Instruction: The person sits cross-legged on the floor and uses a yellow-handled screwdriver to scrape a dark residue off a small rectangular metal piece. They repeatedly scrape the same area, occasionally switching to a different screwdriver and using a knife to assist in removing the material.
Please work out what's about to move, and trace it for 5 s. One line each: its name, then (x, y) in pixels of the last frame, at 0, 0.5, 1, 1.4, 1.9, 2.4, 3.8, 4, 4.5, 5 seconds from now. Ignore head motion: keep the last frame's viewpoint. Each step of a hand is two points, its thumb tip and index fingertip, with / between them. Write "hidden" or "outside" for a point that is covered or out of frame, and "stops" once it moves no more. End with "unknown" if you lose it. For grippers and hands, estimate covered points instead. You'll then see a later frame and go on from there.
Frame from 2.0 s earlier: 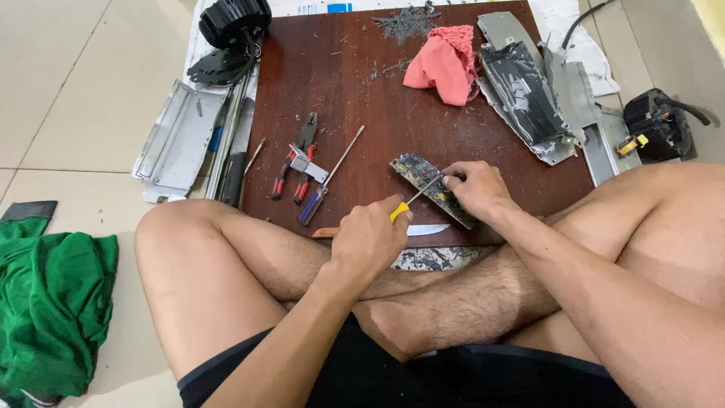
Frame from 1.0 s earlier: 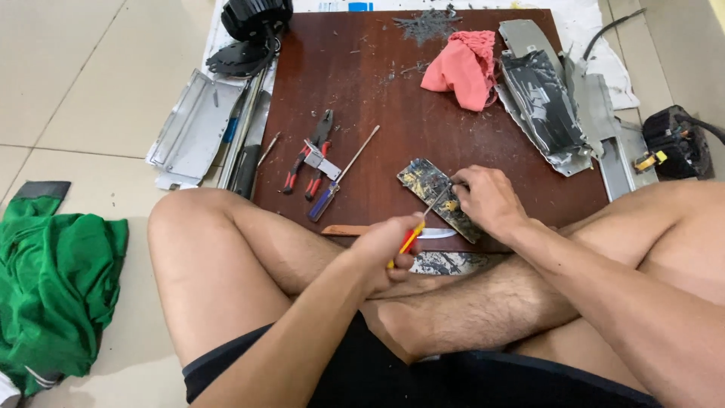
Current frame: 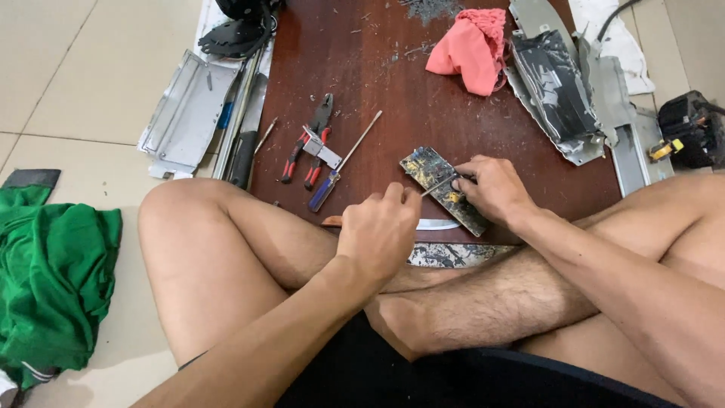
small yellow and red screwdriver: (420, 197) (421, 208) (413, 216) (406, 198) (406, 210) (404, 214) (407, 217) (399, 206) (407, 216) (410, 217)
left hand: (399, 216)/(401, 195) (429, 224)/(406, 218) (400, 212)/(408, 226) (396, 209)/(385, 206) (405, 228)/(386, 219) (391, 206)/(397, 225) (405, 198)/(407, 225) (395, 222)/(379, 214) (411, 218)/(399, 228) (401, 209)/(410, 226)
right hand: (460, 185)/(454, 173) (461, 183)/(453, 176) (457, 187)/(450, 181) (456, 184)/(452, 176) (453, 184)/(449, 178) (452, 187)/(447, 182) (450, 185)/(444, 176) (450, 187)/(446, 175) (450, 188)/(447, 183) (454, 191)/(448, 189)

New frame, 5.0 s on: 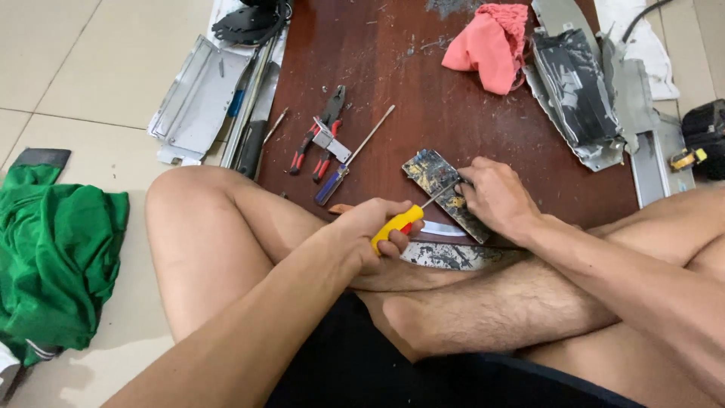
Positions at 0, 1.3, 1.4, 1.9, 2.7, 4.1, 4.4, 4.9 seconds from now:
residue-covered rectangular circuit board: (445, 195) (451, 178) (452, 177) (449, 181) (448, 180) (448, 186) (454, 172) (465, 159)
small yellow and red screwdriver: (417, 212) (435, 172) (436, 173) (435, 176) (434, 182) (430, 210) (437, 195) (359, 150)
left hand: (407, 204)/(416, 221) (420, 187)/(411, 181) (423, 187)/(414, 182) (421, 189)/(424, 184) (424, 192)/(425, 187) (410, 207)/(425, 220) (436, 199)/(425, 209) (354, 178)/(343, 158)
right hand: (462, 188)/(456, 185) (454, 208)/(476, 183) (453, 207)/(473, 188) (442, 207)/(465, 196) (442, 207)/(466, 198) (453, 214)/(475, 187) (460, 199)/(486, 176) (463, 187)/(489, 174)

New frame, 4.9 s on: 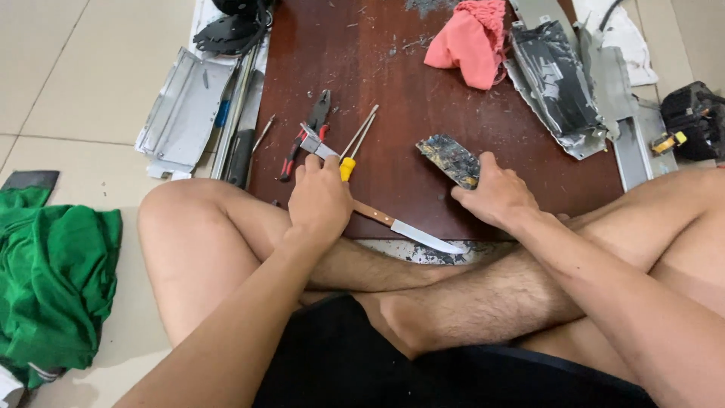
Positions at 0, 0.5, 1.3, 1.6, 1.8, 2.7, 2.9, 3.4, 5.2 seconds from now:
residue-covered rectangular circuit board: (455, 163) (452, 165) (446, 167) (442, 169) (442, 166) (447, 167) (447, 167) (442, 176) (444, 178)
large yellow and red screwdriver: (259, 139) (259, 139) (248, 135) (250, 159) (313, 178) (399, 216) (398, 218) (408, 214) (401, 226)
black-handled wide-blade knife: (246, 131) (246, 131) (266, 108) (285, 104) (298, 94) (292, 115) stops
left hand: (346, 188)/(334, 168) (242, 159)/(232, 160) (244, 151)/(227, 145) (254, 164)/(243, 177) (312, 198)/(300, 214) (395, 223)/(389, 214) (394, 228)/(388, 220) (403, 233)/(395, 229) (405, 218)/(396, 224)
right hand: (454, 191)/(480, 176) (449, 190)/(477, 173) (434, 194)/(463, 168) (428, 199)/(460, 170) (434, 199)/(460, 173) (435, 198)/(456, 171) (433, 198)/(456, 170) (439, 206)/(458, 172) (450, 206)/(468, 174)

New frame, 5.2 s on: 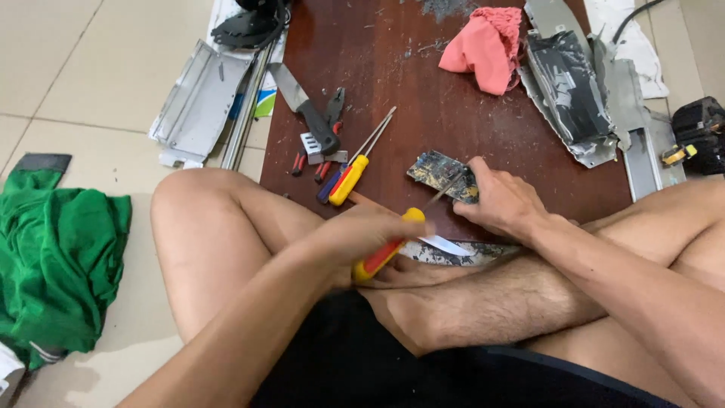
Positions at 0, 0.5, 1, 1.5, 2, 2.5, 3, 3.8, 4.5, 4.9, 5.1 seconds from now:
left hand: (412, 216)/(401, 222) (395, 215)/(404, 235) (400, 219)/(416, 233) (399, 225)/(392, 234) (401, 230)/(388, 216) (400, 239)/(377, 230) (395, 239)/(377, 227) (419, 238)/(397, 241) (408, 229)/(394, 235) (408, 234)/(400, 252) (413, 244)/(402, 251)

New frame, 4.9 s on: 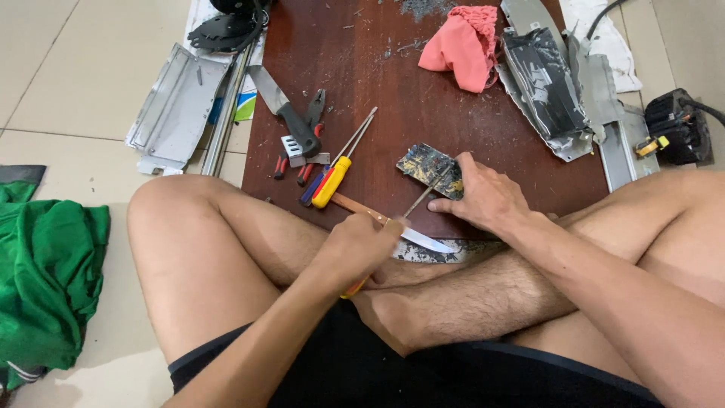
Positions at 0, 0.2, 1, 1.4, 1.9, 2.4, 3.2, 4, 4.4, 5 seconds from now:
large yellow and red screwdriver: (395, 227) (393, 228) (395, 232) (396, 230) (398, 229) (397, 229) (400, 235) (387, 227) (391, 225) (368, 202)
left hand: (393, 232)/(386, 250) (398, 242)/(388, 249) (394, 232)/(391, 256) (396, 230)/(390, 256) (410, 242)/(380, 229) (402, 242)/(382, 242) (406, 248)/(382, 236) (396, 219)/(378, 222) (394, 225)/(375, 232) (374, 204)/(364, 215)
right hand: (434, 206)/(462, 169) (434, 206)/(462, 170) (433, 207)/(460, 170) (433, 206)/(460, 170) (432, 206)/(460, 170) (432, 206)/(459, 169) (424, 208)/(459, 167) (437, 209)/(453, 165) (437, 207)/(453, 165) (441, 186)/(458, 154)

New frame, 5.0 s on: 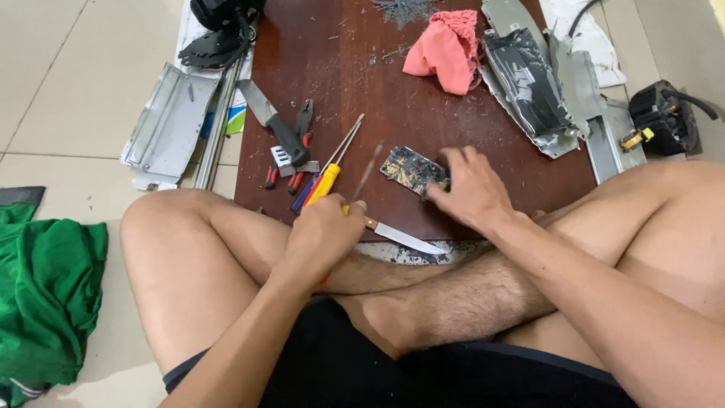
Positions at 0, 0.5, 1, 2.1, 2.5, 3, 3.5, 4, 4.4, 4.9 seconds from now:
residue-covered rectangular circuit board: (421, 177) (420, 183) (404, 181) (431, 190) (431, 190) (431, 190) (426, 194) (442, 192) (439, 183) (441, 183)
large yellow and red screwdriver: (346, 211) (339, 188) (326, 184) (326, 184) (326, 184) (326, 184) (326, 184) (381, 193) (371, 261) (382, 271)
left hand: (364, 211)/(355, 222) (352, 203)/(339, 194) (373, 181)/(364, 170) (357, 211)/(354, 208) (341, 201)/(341, 204) (260, 166)/(288, 179) (217, 140)/(231, 155) (406, 214)/(377, 206) (388, 248)/(376, 232) (388, 251)/(377, 233)
right hand: (431, 189)/(446, 157) (438, 170)/(433, 168) (408, 173)/(407, 164) (365, 198)/(366, 203) (349, 193)/(344, 199) (372, 186)/(375, 197) (443, 188)/(450, 172) (448, 178)/(446, 170) stops

